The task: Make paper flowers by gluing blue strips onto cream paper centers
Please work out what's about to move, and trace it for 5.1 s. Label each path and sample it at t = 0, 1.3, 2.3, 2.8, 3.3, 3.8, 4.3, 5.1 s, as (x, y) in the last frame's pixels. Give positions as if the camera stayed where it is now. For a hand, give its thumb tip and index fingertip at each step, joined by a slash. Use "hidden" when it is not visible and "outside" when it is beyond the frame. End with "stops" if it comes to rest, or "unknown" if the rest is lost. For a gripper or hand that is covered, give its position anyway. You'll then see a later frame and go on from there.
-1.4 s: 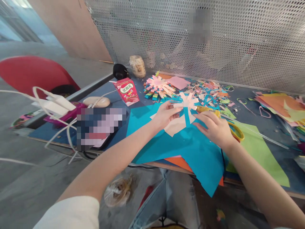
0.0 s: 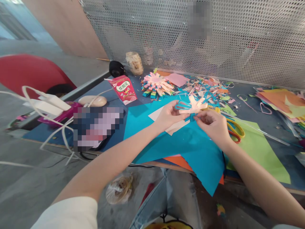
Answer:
cream paper flower center with blue strips: (194, 107) (195, 122) (197, 120) (197, 121) (198, 121) (198, 121) (191, 125) (189, 128)
left hand: (191, 116)/(186, 107) (187, 123)/(187, 123) (191, 122)/(191, 121) (191, 130)/(195, 123) (190, 130)/(194, 128) (191, 132)/(194, 122) (188, 112)/(190, 113) (188, 115)/(188, 114)
right hand: (195, 119)/(195, 119) (201, 115)/(201, 120) (203, 121)/(200, 121) (202, 122)/(201, 122) (204, 123)/(200, 123) (205, 124)/(200, 123) (193, 126)/(198, 126) (190, 130)/(198, 129)

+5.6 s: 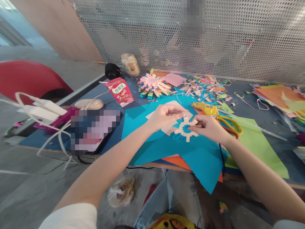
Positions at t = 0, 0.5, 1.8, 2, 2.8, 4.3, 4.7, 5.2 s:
cream paper flower center with blue strips: (186, 128) (186, 129) (186, 129) (187, 125) (188, 125) (188, 139) stops
yellow hot glue gun: (206, 109) (206, 109) (206, 109) (206, 109) (206, 109) (206, 109) (208, 111) (210, 104)
left hand: (185, 116)/(186, 112) (185, 118)/(186, 112) (176, 102)/(181, 99) (173, 100)/(178, 97) (183, 110)/(185, 106) (177, 116)/(178, 110) (172, 112)/(178, 111) (173, 108)/(174, 106)
right hand: (187, 130)/(196, 129) (186, 131)/(195, 130) (186, 130)/(196, 129) (187, 126)/(197, 126) (188, 126)/(195, 126) (198, 116)/(201, 120) (206, 115)/(217, 119) (208, 113)/(213, 118)

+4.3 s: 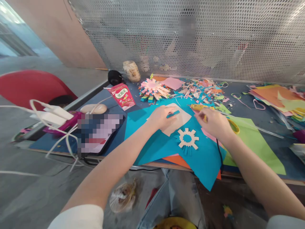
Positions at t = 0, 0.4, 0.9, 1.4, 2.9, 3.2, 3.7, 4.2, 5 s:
yellow hot glue gun: (202, 109) (205, 112) (206, 105) (210, 100) (193, 107) (192, 108) (193, 108) (196, 106) (203, 109)
blue paper strip: (173, 114) (175, 114) (172, 109) (173, 108) (170, 106) (170, 106) (170, 106) (172, 106) (174, 107)
left hand: (177, 117)/(177, 112) (171, 114)/(177, 112) (173, 111)/(173, 109) (173, 105)/(171, 105) (169, 102)/(167, 104) (169, 102)/(167, 104) (169, 102)/(166, 104) (173, 102)/(169, 105) (173, 103)/(170, 105)
right hand: (196, 117)/(199, 121) (204, 115)/(215, 120) (206, 114)/(210, 118) (201, 106)/(207, 108) (197, 120)/(201, 114) (197, 121)/(200, 115) (198, 120)/(199, 113) (197, 117)/(201, 113) (204, 111)/(209, 110)

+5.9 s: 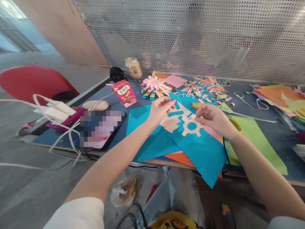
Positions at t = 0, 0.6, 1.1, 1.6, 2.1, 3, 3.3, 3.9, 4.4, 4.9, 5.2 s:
cream paper flower center with blue strips: (192, 126) (198, 114) (194, 118) (190, 121) (190, 121) (191, 119) (198, 115) (196, 117) (195, 117) (196, 116) (200, 110)
blue paper strip: (175, 102) (170, 96) (176, 102) (185, 112) (186, 114) (188, 111) hidden hidden hidden hidden hidden
left hand: (177, 101)/(173, 102) (174, 99)/(170, 101) (178, 103)/(175, 104) (185, 112)/(182, 112) (185, 114)/(182, 114) (176, 101)/(186, 109) (185, 109)/(187, 109) (188, 116)/(186, 111) (187, 115)/(187, 111) (186, 107)/(186, 112) (188, 115)/(188, 119)
right hand: (194, 121)/(198, 115) (199, 115)/(205, 108) (195, 120)/(202, 113) (191, 123)/(196, 118) (192, 123)/(196, 118) (194, 120)/(197, 117) (199, 120)/(197, 120) (198, 122)/(188, 118) (196, 122)/(187, 116) (199, 122)/(194, 111) (201, 114)/(215, 90)

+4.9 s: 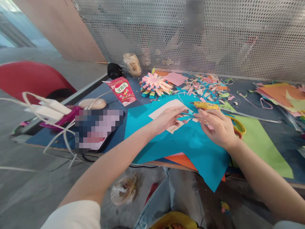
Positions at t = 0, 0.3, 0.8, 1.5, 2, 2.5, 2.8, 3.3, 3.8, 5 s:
cream paper flower center with blue strips: (199, 117) (203, 111) (211, 103) (203, 108) (202, 109) (200, 110) (200, 111) stops
left hand: (188, 106)/(188, 112) (191, 116)/(191, 120) (183, 134)/(192, 130) (184, 136)/(190, 133) (186, 137)/(195, 134) (188, 140)/(206, 143) (188, 144)/(207, 151) (187, 144)/(198, 145) (185, 137)/(204, 130) (189, 143)/(207, 150)
right hand: (202, 122)/(197, 112) (204, 115)/(221, 89) (214, 104)/(245, 85) (202, 111)/(218, 93) (200, 112)/(215, 94) (200, 112)/(213, 95) (200, 112)/(212, 95) (199, 113)/(208, 97) (198, 114)/(207, 97) (198, 114)/(205, 97)

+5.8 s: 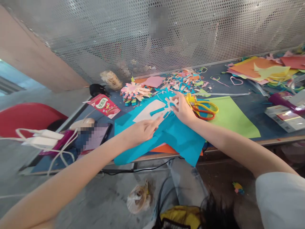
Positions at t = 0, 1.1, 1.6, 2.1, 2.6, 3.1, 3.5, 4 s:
left hand: (155, 129)/(165, 116) (165, 127)/(173, 108) (164, 125)/(174, 113) (162, 128)/(172, 117) (166, 131)/(171, 117) (169, 134)/(191, 139) (169, 136)/(188, 150) (169, 135)/(185, 150)

